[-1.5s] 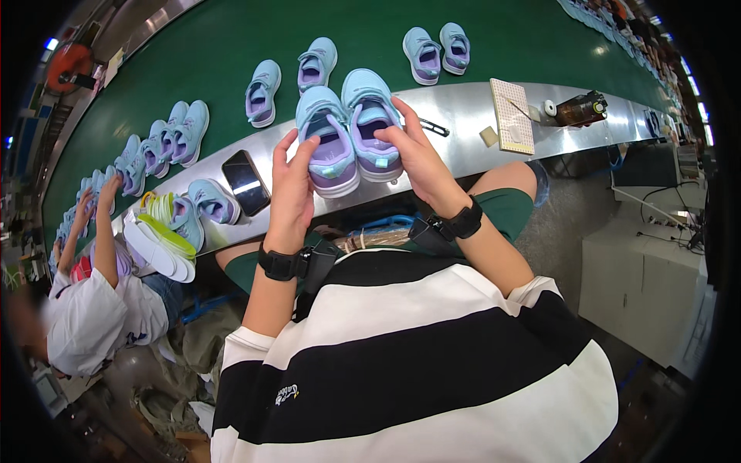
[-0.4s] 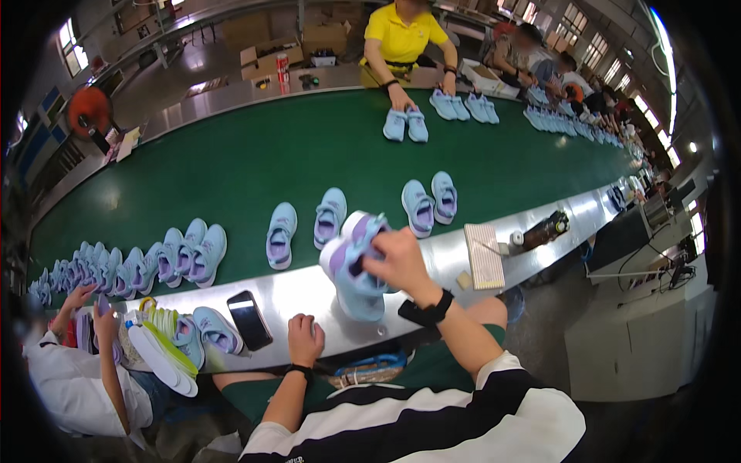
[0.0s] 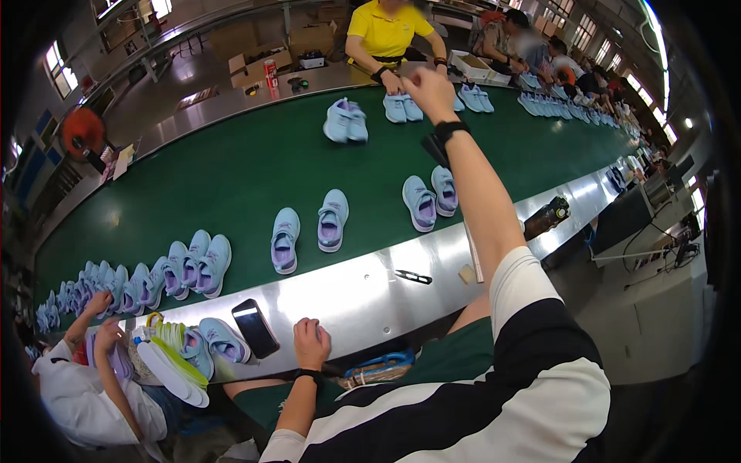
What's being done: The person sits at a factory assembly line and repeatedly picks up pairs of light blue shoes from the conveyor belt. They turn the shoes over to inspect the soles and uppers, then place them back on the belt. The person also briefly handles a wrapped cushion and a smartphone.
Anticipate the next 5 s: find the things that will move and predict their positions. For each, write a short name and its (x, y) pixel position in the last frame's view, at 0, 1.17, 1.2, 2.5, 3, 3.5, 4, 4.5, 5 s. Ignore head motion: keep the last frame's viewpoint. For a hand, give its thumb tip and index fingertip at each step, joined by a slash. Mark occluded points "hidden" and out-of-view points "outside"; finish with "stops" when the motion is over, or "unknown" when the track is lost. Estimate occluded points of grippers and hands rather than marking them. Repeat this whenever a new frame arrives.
light blue shoe: (419, 203) (334, 335) (333, 335) (300, 309) (318, 317) (323, 295) (298, 118) stops
light blue shoe: (443, 190) (371, 323) (371, 323) (340, 298) (346, 301) (328, 335) (277, 129) stops
light blue shoe: (285, 240) (285, 240) (285, 240) (285, 240) (285, 240) (285, 240) (285, 240) (306, 235) (285, 344)
light blue shoe: (332, 220) (332, 220) (332, 220) (332, 220) (332, 220) (332, 220) (332, 220) (354, 212) (327, 319)
left hand: (321, 329)/(317, 323) (333, 357)/(312, 335) (332, 357)/(312, 335) (288, 320)/(280, 307) (293, 327)/(304, 326) (287, 335)/(285, 331) (286, 336)/(282, 330) (302, 261)/(304, 246) (298, 361)/(294, 351)
right hand: (405, 90)/(415, 88) (376, 339)/(386, 320) (375, 339)/(384, 316) (345, 309)/(351, 285) (351, 337)/(338, 326) (329, 328)/(327, 318) (313, 110)/(328, 103) (349, 241)/(355, 226) (340, 353)/(348, 340)

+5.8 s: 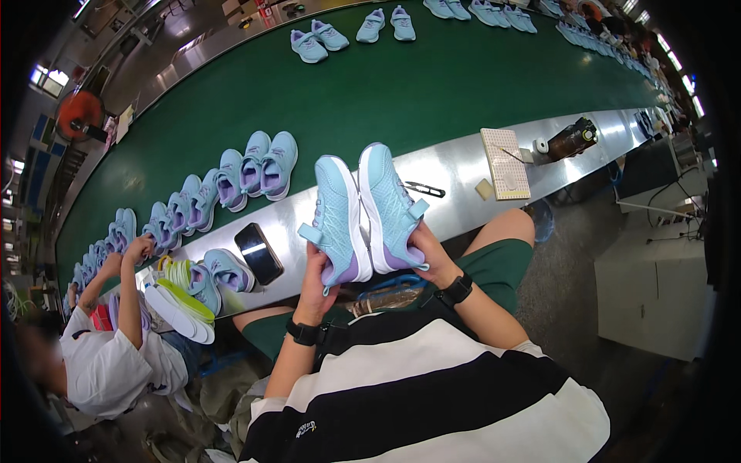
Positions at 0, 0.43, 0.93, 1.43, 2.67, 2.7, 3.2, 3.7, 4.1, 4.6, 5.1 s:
light blue shoe: (338, 220) (308, 221) (295, 259) (291, 261) (349, 254) (351, 255) (347, 255) (345, 262) (355, 257) (361, 267) (340, 280)
light blue shoe: (389, 208) (381, 203) (391, 236) (366, 235) hidden hidden hidden hidden (297, 218) stops
small red arrow sticker: hidden hidden hidden hidden hidden hidden hidden hidden hidden (388, 194) (340, 214)
left hand: (325, 250)/(319, 222) (317, 267)/(298, 231) (268, 288)/(281, 251) (282, 289)/(268, 247) (322, 256)/(319, 240) (324, 256)/(320, 239) (325, 256)/(317, 238) (327, 263)/(317, 242) (351, 266)/(327, 231) (367, 283)/(338, 224) (361, 300)/(325, 223)
right hand: (399, 233)/(397, 200) (400, 237)/(407, 196) (412, 241)/(389, 218) (383, 250)/(373, 217) (503, 197)/(502, 196) (499, 199)/(498, 198) (490, 196)/(489, 197) (488, 199)/(489, 197) (489, 198)/(490, 196) (406, 221)/(408, 215) (358, 243)/(358, 231)

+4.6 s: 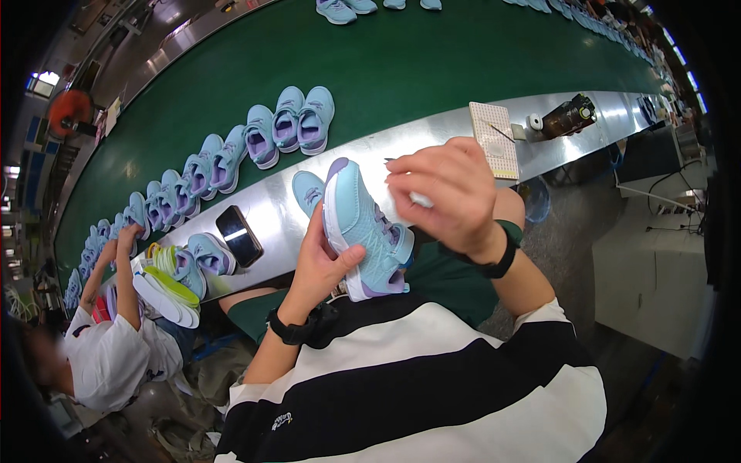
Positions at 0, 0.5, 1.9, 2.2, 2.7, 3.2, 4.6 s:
light blue shoe: (362, 231) (349, 240) (341, 266) (341, 291) (331, 221) (312, 213) (423, 73)
light blue shoe: (308, 192) (308, 192) (308, 192) (308, 192) (308, 192) (293, 223) (391, 55)
light blue shoe: (315, 119) (315, 119) (315, 119) (315, 119) (315, 119) (315, 119) (285, 238)
light blue shoe: (288, 118) (288, 118) (288, 118) (288, 118) (288, 118) (288, 118) (272, 248)
small red arrow sticker: (389, 161) (342, 178) (278, 285) (300, 281) (295, 189) hidden hidden
left hand: (367, 251)/(337, 193) (362, 267)/(324, 191) (260, 275)/(256, 260) (262, 280)/(257, 274) (264, 237)/(260, 227) (300, 256)/(284, 232) (276, 260)/(259, 238)
right hand: (406, 188)/(409, 181) (360, 208)/(360, 195) (377, 306)/(330, 256) (366, 330)/(331, 268) (328, 245)/(335, 193) (320, 279)/(305, 247) (294, 292)/(290, 268)

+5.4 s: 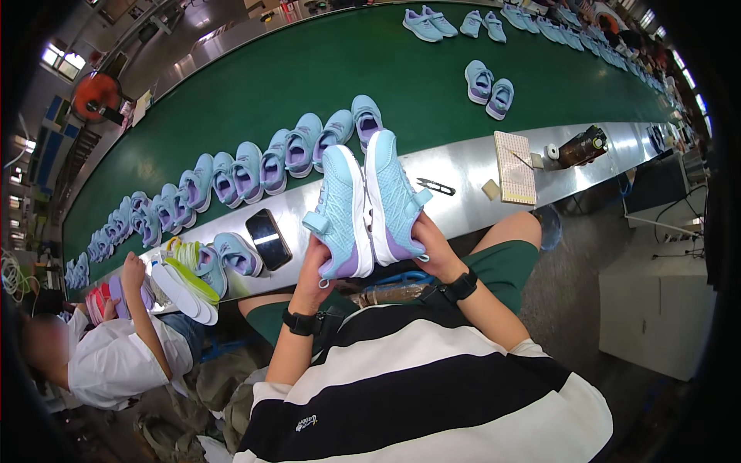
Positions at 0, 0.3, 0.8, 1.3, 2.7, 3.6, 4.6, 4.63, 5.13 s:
light blue shoe: (394, 199) (392, 190) (366, 210) (346, 225) (278, 80) stops
light blue shoe: (342, 213) (328, 202) (326, 223) (318, 242) (307, 78) stops
light blue shoe: (367, 118) (367, 118) (367, 118) (367, 118) (364, 116) (376, 119) (299, 252) (297, 252) (260, 262)
light blue shoe: (333, 134) (333, 134) (333, 134) (333, 134) (333, 134) (345, 124) (274, 251) (270, 250) (231, 257)
left hand: (331, 242)/(323, 212) (328, 253)/(319, 212) (319, 228)/(309, 207) (285, 240)/(267, 230) (264, 271)/(248, 264) (267, 284)/(253, 272) (259, 269)/(273, 251) (254, 268)/(273, 250) (247, 287)/(225, 264)
right hand: (404, 229)/(397, 198) (412, 229)/(419, 182) (380, 209)/(390, 188) (365, 245)/(351, 243) (361, 151)/(361, 125) (355, 154)/(360, 132) (326, 267)/(320, 238) (323, 269)/(317, 237) (313, 277)/(290, 248)

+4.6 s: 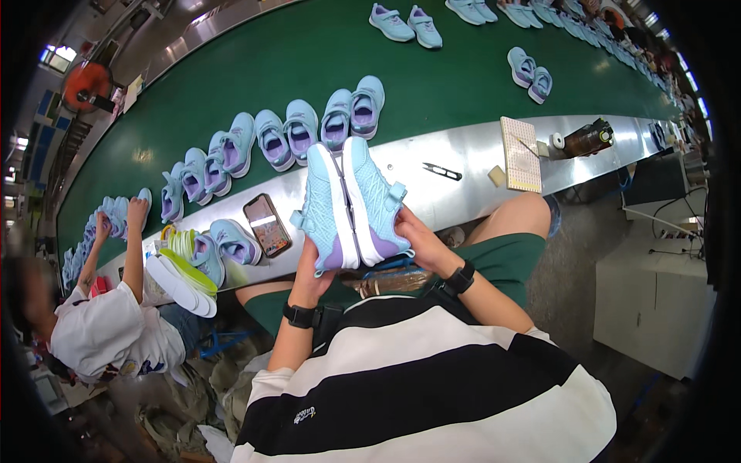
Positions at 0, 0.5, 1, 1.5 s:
light blue shoe: (375, 200) (362, 184) (348, 204) (358, 208)
light blue shoe: (329, 208) (302, 195) (309, 207) (331, 219)
left hand: (307, 229)/(326, 214) (306, 243)/(289, 208) (288, 210)/(284, 198) (305, 227)/(321, 226)
right hand: (391, 229)/(381, 199) (392, 228)/(381, 186) (364, 195)/(369, 173) (358, 241)/(352, 237)

